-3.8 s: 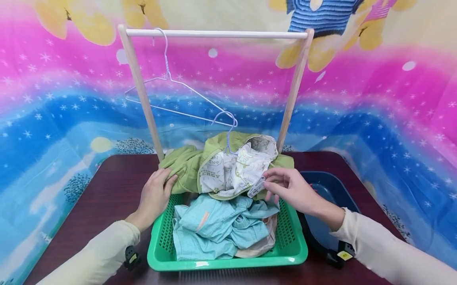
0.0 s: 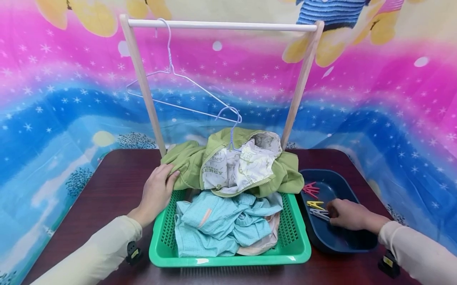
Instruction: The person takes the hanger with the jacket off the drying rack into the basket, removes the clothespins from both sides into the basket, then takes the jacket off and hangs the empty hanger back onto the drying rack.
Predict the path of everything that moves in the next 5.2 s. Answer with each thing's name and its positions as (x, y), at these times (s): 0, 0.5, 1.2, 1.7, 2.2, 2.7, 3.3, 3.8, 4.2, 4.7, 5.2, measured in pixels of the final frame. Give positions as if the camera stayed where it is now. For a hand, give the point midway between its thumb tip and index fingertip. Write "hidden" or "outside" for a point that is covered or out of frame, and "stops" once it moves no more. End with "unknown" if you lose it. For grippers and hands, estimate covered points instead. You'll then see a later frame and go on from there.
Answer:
purple wire hanger: (233, 149) (233, 149) (233, 149) (233, 149) (233, 149) (234, 142) (227, 140) (219, 139) (217, 139) (208, 134) (203, 132)
left hand: (180, 172) (180, 172) (181, 172) (187, 168) (188, 172) (184, 166) (180, 162) (177, 158) (171, 160) stops
right hand: (329, 217) (329, 214) (319, 193) (303, 170) (272, 162) (256, 157) (270, 156) (292, 155) (296, 158) (297, 154) (292, 150)

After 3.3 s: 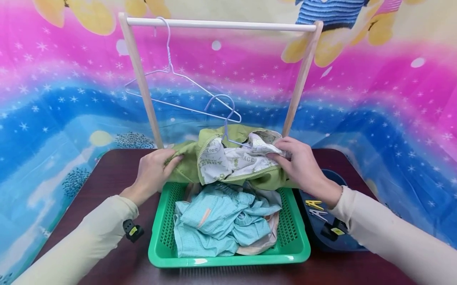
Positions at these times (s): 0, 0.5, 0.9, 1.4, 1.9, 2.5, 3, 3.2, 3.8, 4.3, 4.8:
green jacket with white lining: (228, 160) (232, 160) (233, 161) (233, 161) (232, 161) (231, 167) (233, 170) stops
purple wire hanger: (226, 140) (218, 138) (217, 139) (207, 133) (202, 132) (202, 129) (213, 139) (216, 141) (218, 143) (222, 146) (229, 144)
left hand: (180, 161) (176, 158) (171, 160) (169, 162) (168, 162) (170, 162) (175, 167) (177, 169) (176, 169) (177, 170) (195, 157)
right hand: (270, 156) (292, 155) (296, 158) (296, 153) (291, 150) (265, 185) (260, 212) (255, 220) (254, 207) (265, 162) (270, 164)

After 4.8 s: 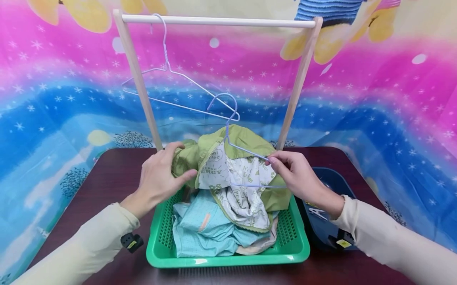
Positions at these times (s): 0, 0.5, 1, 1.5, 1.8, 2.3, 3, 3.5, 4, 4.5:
green jacket with white lining: (230, 173) (231, 173) (230, 171) (227, 170) (227, 169) (228, 168) (226, 179) stops
purple wire hanger: (228, 142) (230, 141) (241, 138) (258, 131) (274, 121) (282, 110) (271, 117) (263, 123) stops
left hand: (192, 157) (189, 153) (175, 154) (165, 159) (162, 151) (170, 142) (210, 196) (217, 210) (215, 217) (213, 210)
right hand: (269, 163) (274, 164) (285, 159) (299, 152) (310, 148) (312, 144) (304, 149) (298, 152) (295, 154) (295, 150)

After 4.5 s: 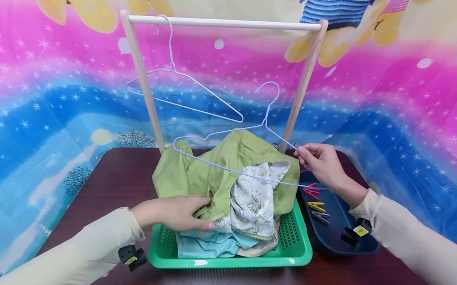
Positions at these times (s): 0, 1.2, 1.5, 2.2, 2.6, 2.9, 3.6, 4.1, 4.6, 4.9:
purple wire hanger: (264, 126) (273, 102) (276, 92) (281, 62) (281, 60) (274, 66) (269, 70) stops
left hand: (215, 211) (205, 187) (201, 182) (192, 170) (189, 165) (190, 164) (190, 166) (187, 165) (178, 156) (171, 152)
right hand: (299, 153) (307, 125) (309, 116) (313, 91) (311, 87) (306, 90) (301, 94) (304, 92) (304, 124) (298, 144)

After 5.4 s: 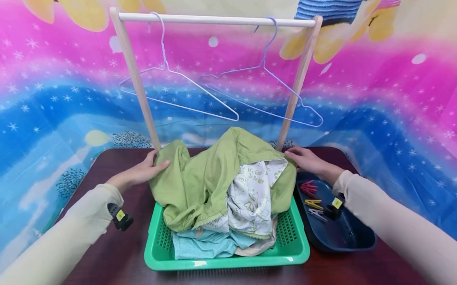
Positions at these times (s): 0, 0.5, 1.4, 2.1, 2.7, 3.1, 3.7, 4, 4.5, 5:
left hand: (164, 155) (170, 159) (195, 159) (221, 214) (223, 218) (221, 218) (220, 219) (222, 217) (220, 209) (207, 161)

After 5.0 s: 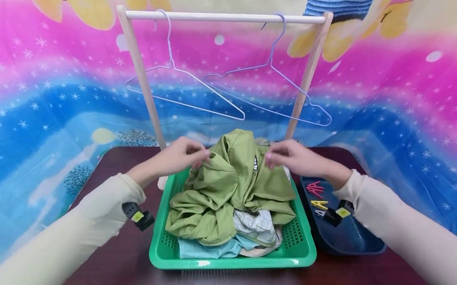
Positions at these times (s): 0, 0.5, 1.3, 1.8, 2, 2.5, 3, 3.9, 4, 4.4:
green jacket with white lining: (231, 188) (232, 186) (236, 185) (233, 200) (233, 206) (236, 206) (236, 210) stops
left hand: (212, 161) (220, 145) (219, 147) (216, 189) (222, 206) (228, 215) (227, 207) stops
right hand: (266, 164) (272, 154) (277, 146) (258, 183) (257, 211) (256, 192) (253, 207) (246, 210) (245, 205) (237, 205)

